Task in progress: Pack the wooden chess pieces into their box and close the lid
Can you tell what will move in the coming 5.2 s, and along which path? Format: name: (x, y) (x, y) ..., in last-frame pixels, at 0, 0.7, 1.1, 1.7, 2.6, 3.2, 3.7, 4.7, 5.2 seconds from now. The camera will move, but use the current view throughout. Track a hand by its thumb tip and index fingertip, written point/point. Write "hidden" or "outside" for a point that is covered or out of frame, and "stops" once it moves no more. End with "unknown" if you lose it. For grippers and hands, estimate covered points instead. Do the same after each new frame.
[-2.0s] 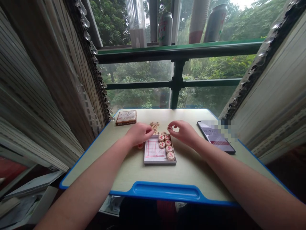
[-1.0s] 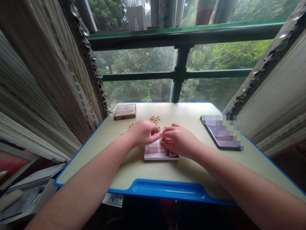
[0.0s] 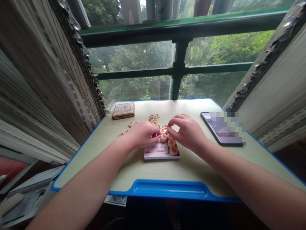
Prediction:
open chess box with paper board inside: (162, 146) (162, 146) (162, 146) (162, 146) (162, 146) (162, 146) (162, 146) (160, 145) (160, 137)
round wooden chess piece, red character: (140, 140) (140, 140) (140, 140) (140, 140) (140, 140) (140, 140) (139, 140) (146, 131) (156, 129)
left hand: (160, 135)/(157, 138) (161, 138)/(158, 138) (161, 140)/(158, 138) (158, 138)/(159, 136) (156, 138)/(156, 139) (150, 126)/(153, 130) (138, 142)/(135, 140) (148, 135)/(146, 134) (158, 133)/(156, 131)
right hand: (169, 126)/(169, 129) (164, 138)/(164, 137) (164, 138)/(163, 137) (165, 137)/(163, 135) (170, 127)/(167, 130) (170, 123)/(166, 123) (158, 137)/(156, 138) (168, 165)/(156, 123) (163, 151)/(158, 120)

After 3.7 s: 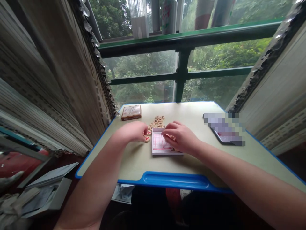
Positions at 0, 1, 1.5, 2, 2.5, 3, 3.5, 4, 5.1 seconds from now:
open chess box with paper board inside: (166, 142) (166, 143) (165, 136) stops
round wooden chess piece, red character: (147, 138) (153, 131) (162, 129) (164, 132) (166, 137) (165, 137) (165, 137) (167, 138) (168, 138)
left hand: (146, 140)/(144, 138) (155, 134)/(153, 133) (164, 133)/(162, 130) (169, 135)/(167, 132) (167, 140)/(165, 139) (166, 139)/(162, 139) (164, 139)/(165, 138) (168, 140)/(166, 138) (166, 138)/(165, 139)
right hand: (164, 135)/(162, 137) (173, 160)/(162, 123) (169, 148)/(164, 121) (175, 122)/(172, 121) (174, 123)/(172, 125) (175, 124)/(173, 126) (175, 124)/(173, 127) (175, 124)/(172, 127) (170, 131)/(168, 132)

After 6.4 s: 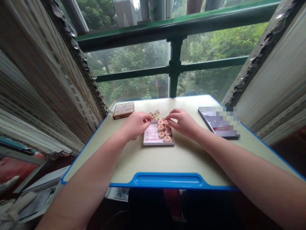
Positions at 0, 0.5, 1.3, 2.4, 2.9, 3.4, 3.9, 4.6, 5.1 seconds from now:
round wooden chess piece, red character: hidden (140, 130) (152, 123) (157, 131) (158, 133) (158, 135) (160, 135) stops
left hand: (148, 122)/(153, 121) (139, 132)/(141, 127) (153, 127)/(153, 124) (162, 135)/(158, 132) (162, 137)/(157, 138) (160, 137)/(160, 138) (162, 138)/(159, 139) (162, 137)/(157, 139) (161, 138)/(157, 138)
right hand: (167, 120)/(164, 121) (163, 124)/(158, 126) (161, 123)/(159, 122) (166, 114)/(169, 115) (168, 111)/(170, 115) (168, 116)/(167, 118) (168, 133)/(164, 136) (168, 134)/(163, 135) (166, 139)/(165, 136)

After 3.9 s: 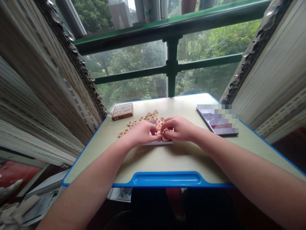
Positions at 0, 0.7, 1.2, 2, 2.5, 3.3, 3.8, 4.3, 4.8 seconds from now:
left hand: (160, 137)/(158, 139) (160, 136)/(156, 139) (159, 137)/(156, 137) (158, 134)/(154, 136) (164, 138)/(162, 141) (153, 118)/(151, 117) (136, 129)/(135, 130) (137, 134)/(135, 133) (133, 137)/(132, 133)
right hand: (166, 131)/(162, 135) (166, 133)/(161, 134) (164, 138)/(163, 135) (163, 135)/(166, 135) (164, 124)/(169, 128) (157, 128)/(157, 127) (155, 137)/(149, 122) (160, 126)/(157, 117) (163, 122)/(161, 110)

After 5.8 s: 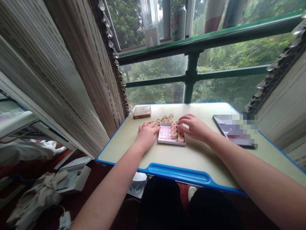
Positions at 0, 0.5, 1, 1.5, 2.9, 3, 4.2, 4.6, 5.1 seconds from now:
round wooden chess piece, red character: (156, 128) (162, 129) (164, 134) (166, 135) (171, 139) (172, 139) (175, 140) stops
left hand: (157, 130)/(161, 128) (163, 131)/(163, 128) (167, 133)/(165, 133) (170, 135)/(166, 135) (169, 139)/(167, 142) (169, 139)/(168, 143) (172, 143)/(171, 144) (173, 143)/(173, 144) (174, 143)/(175, 144)
right hand: (178, 126)/(177, 127) (178, 126)/(178, 128) (179, 125)/(178, 128) (178, 126)/(178, 128) (178, 126)/(178, 127) (179, 125)/(178, 126) (186, 118)/(183, 121) (185, 117)/(183, 122) (182, 120)/(181, 124)

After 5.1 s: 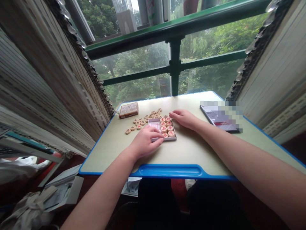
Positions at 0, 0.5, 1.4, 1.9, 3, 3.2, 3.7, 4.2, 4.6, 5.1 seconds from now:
round wooden chess piece, red character: (139, 127) (139, 127) hidden hidden (144, 126) (148, 125) (155, 130) (156, 132) (162, 134) (163, 133)
left hand: (163, 139)/(165, 139) (165, 141)/(166, 140) (156, 129)/(156, 127) (141, 124)/(146, 121) (144, 127)/(147, 124) (150, 126)/(148, 122) (159, 132)/(158, 131) (160, 132)/(157, 131) (166, 136)/(163, 134) (166, 135)/(161, 135)
right hand: (170, 113)/(169, 117) (169, 114)/(169, 118) (170, 114)/(169, 118) (168, 115)/(164, 113) (165, 120)/(163, 118) stops

